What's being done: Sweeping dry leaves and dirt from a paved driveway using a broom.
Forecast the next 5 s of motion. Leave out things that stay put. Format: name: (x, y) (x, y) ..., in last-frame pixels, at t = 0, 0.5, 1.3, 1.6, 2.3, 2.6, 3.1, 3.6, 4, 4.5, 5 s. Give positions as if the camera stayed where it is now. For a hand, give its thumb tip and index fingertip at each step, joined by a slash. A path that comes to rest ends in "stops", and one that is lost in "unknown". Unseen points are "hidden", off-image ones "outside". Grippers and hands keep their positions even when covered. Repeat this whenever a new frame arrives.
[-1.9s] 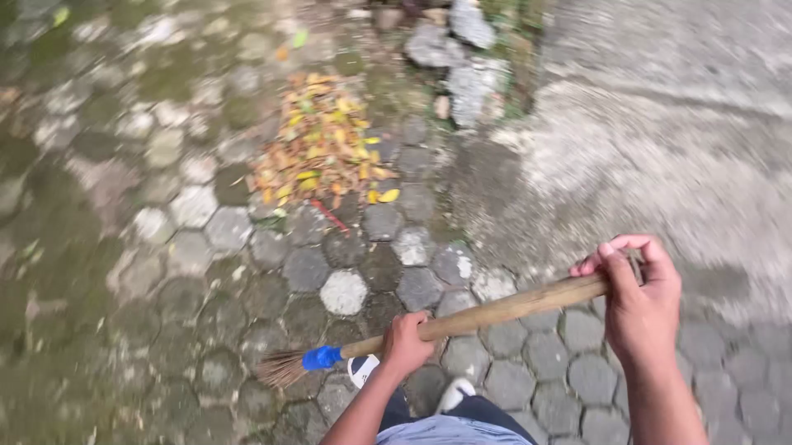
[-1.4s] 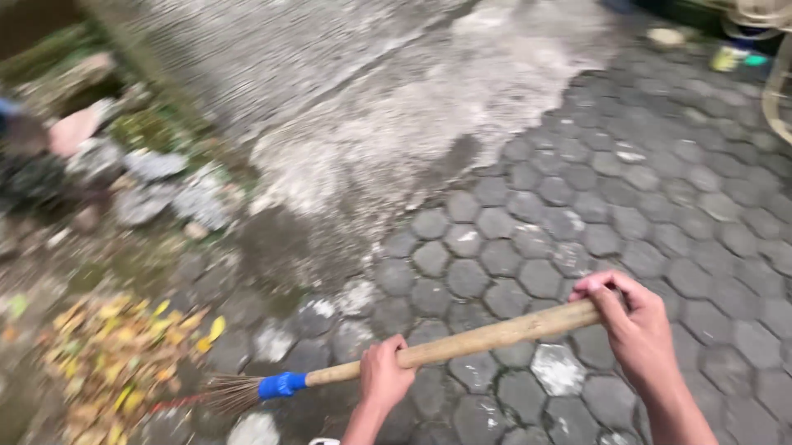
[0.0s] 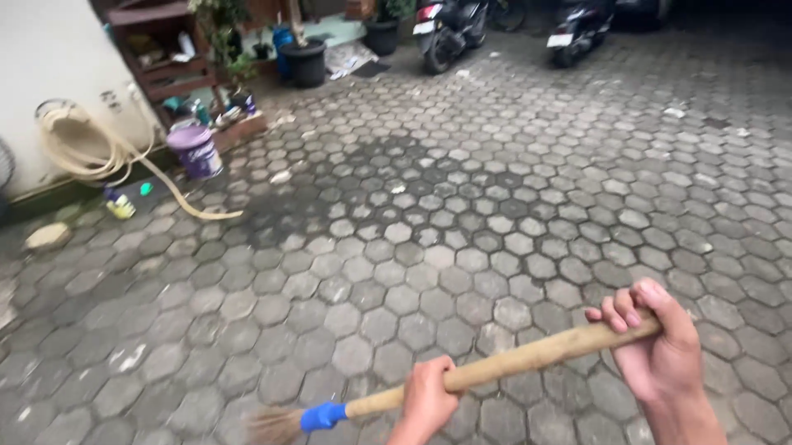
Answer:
wooden-handled stick broom with blue collar: (458, 378) (590, 194) (603, 96) (609, 84) (624, 54) (627, 39) (675, 17) (690, 9) outside outside outside
left hand: (462, 385)/(452, 377) (602, 210)/(589, 205) (614, 107)/(610, 107) (617, 97)/(614, 97) (626, 74)/(619, 75) (628, 58)/(621, 59) (671, 32)/(671, 29) (685, 23)/(684, 22) (704, 12)/(701, 11) (729, 9)/(726, 9) (729, 8)/(728, 7)
right hand: (646, 286)/(643, 306) (719, 117)/(720, 134) (655, 53)/(657, 57) (656, 46)/(657, 52) (657, 18)/(659, 24) (672, 2)/(671, 8) outside outside outside outside outside

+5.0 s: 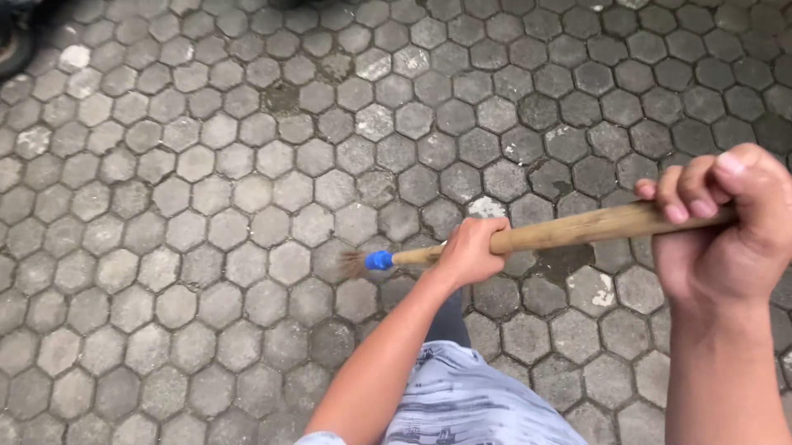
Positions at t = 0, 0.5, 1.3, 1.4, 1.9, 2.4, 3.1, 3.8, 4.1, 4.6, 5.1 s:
wooden-handled stick broom with blue collar: (497, 242) (603, 36) outside outside outside outside outside outside outside outside outside
left hand: (504, 254)/(503, 243) (603, 75)/(599, 65) outside outside outside outside outside outside outside outside outside
right hand: (729, 177)/(724, 218) outside outside outside outside outside outside outside outside outside outside

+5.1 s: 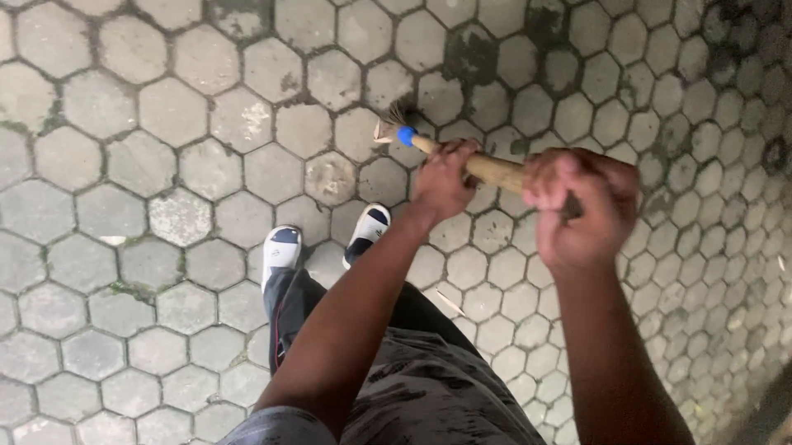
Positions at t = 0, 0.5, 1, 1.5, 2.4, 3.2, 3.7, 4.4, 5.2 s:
wooden-handled stick broom with blue collar: (471, 164) (426, 199) (403, 227) (271, 318) outside outside outside outside outside
bent V-shaped dry leaf: (380, 135) (224, 226) (227, 249) outside outside (89, 406) stops
long narrow dry leaf: (448, 302) (448, 302) (448, 302) (448, 302) (448, 302) (448, 302) (448, 302) (448, 302) (440, 353)
left hand: (472, 180)/(477, 148) (432, 206)/(425, 175) (420, 235)/(415, 198) (306, 286)/(293, 257) (109, 410)/(83, 388) (22, 419)/outside (62, 444)/(58, 437) outside (434, 405)/(432, 410)
right hand: (574, 170)/(564, 200) (643, 167)/(625, 222) (470, 266)/(478, 289) (323, 374)/(354, 397) outside outside outside outside outside

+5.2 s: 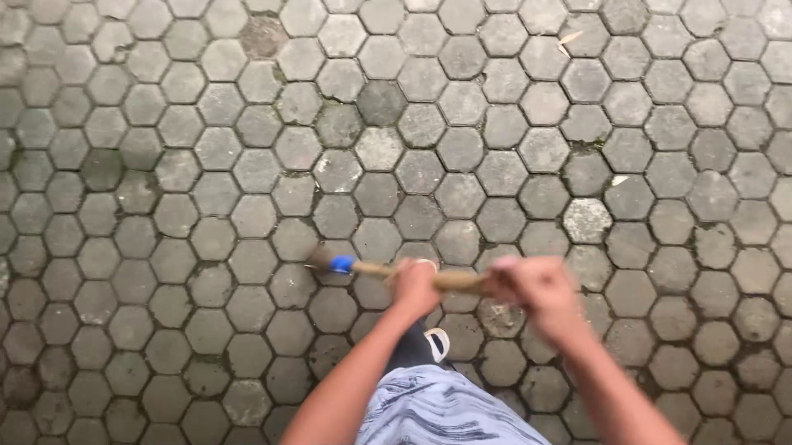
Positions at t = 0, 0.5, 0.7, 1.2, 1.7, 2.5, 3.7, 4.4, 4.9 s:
wooden-handled stick broom with blue collar: (427, 278) (467, 344) (434, 362) (469, 340) (425, 303) (426, 186) outside outside outside
long narrow dry leaf: (378, 238) (376, 239) (380, 222) (380, 222) (380, 222) (380, 222) (380, 222) (380, 222) outside
left hand: (437, 289)/(433, 281) (475, 325)/(474, 320) (439, 350)/(438, 338) (470, 319)/(469, 310) (440, 303)/(433, 291) (437, 208)/(436, 194) (644, 25)/(646, 15) outside outside
right hand: (506, 262)/(510, 299) (552, 411)/(572, 441) (510, 394)/(529, 429) (530, 427)/(553, 444) (468, 335)/(492, 349) (468, 164)/(498, 181) outside outside outside

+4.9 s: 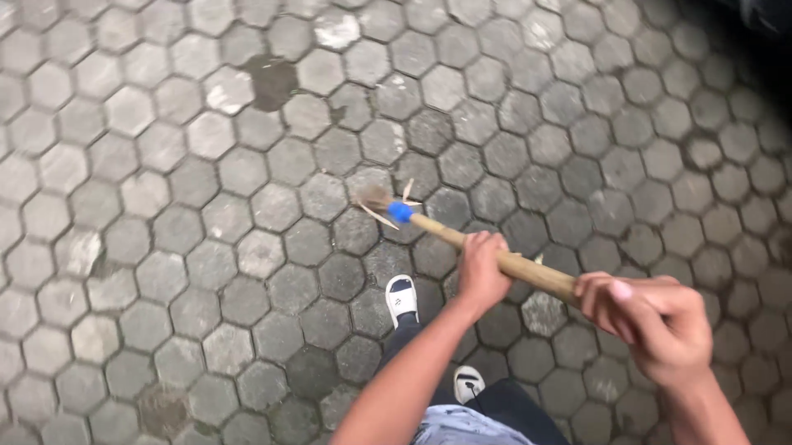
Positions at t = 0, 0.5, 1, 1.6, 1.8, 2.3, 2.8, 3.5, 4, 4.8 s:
wooden-handled stick broom with blue collar: (500, 260) (459, 291) (446, 372) (314, 339) (258, 265) (192, 284) (131, 281) outside outside outside
bent V-shaped dry leaf: (408, 193) (394, 194) (327, 184) (327, 184) (327, 184) (327, 184) (327, 184) (327, 184) (327, 184) hidden
long narrow dry leaf: (377, 215) (395, 227) (354, 227) (354, 227) (354, 227) (354, 227) hidden hidden hidden hidden
left hand: (514, 257)/(502, 252) (449, 302)/(453, 290) (441, 370)/(451, 355) (337, 330)/(345, 320) (285, 282)/(293, 269) (236, 306)/(247, 292) (172, 294)/(186, 289) outside outside outside
right hand: (621, 283)/(634, 336) (549, 314)/(556, 354) outside (270, 424)/outside (180, 306)/(201, 340) (120, 331)/(116, 385) (166, 333)/(137, 383) outside outside outside

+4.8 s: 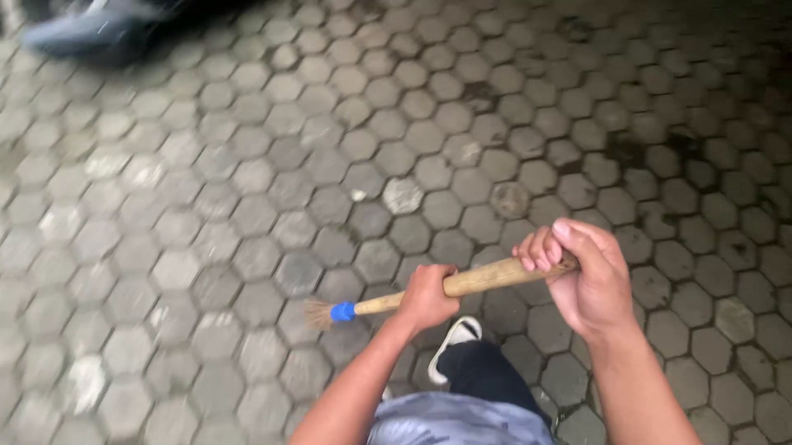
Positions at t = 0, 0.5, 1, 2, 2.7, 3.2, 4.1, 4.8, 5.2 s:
wooden-handled stick broom with blue collar: (445, 287) (660, 123) outside outside outside outside outside outside outside
left hand: (454, 293)/(459, 281) (630, 150)/(637, 144) (681, 38)/(688, 30) outside outside outside outside outside outside
right hand: (565, 227)/(560, 264) outside outside outside outside outside outside outside outside

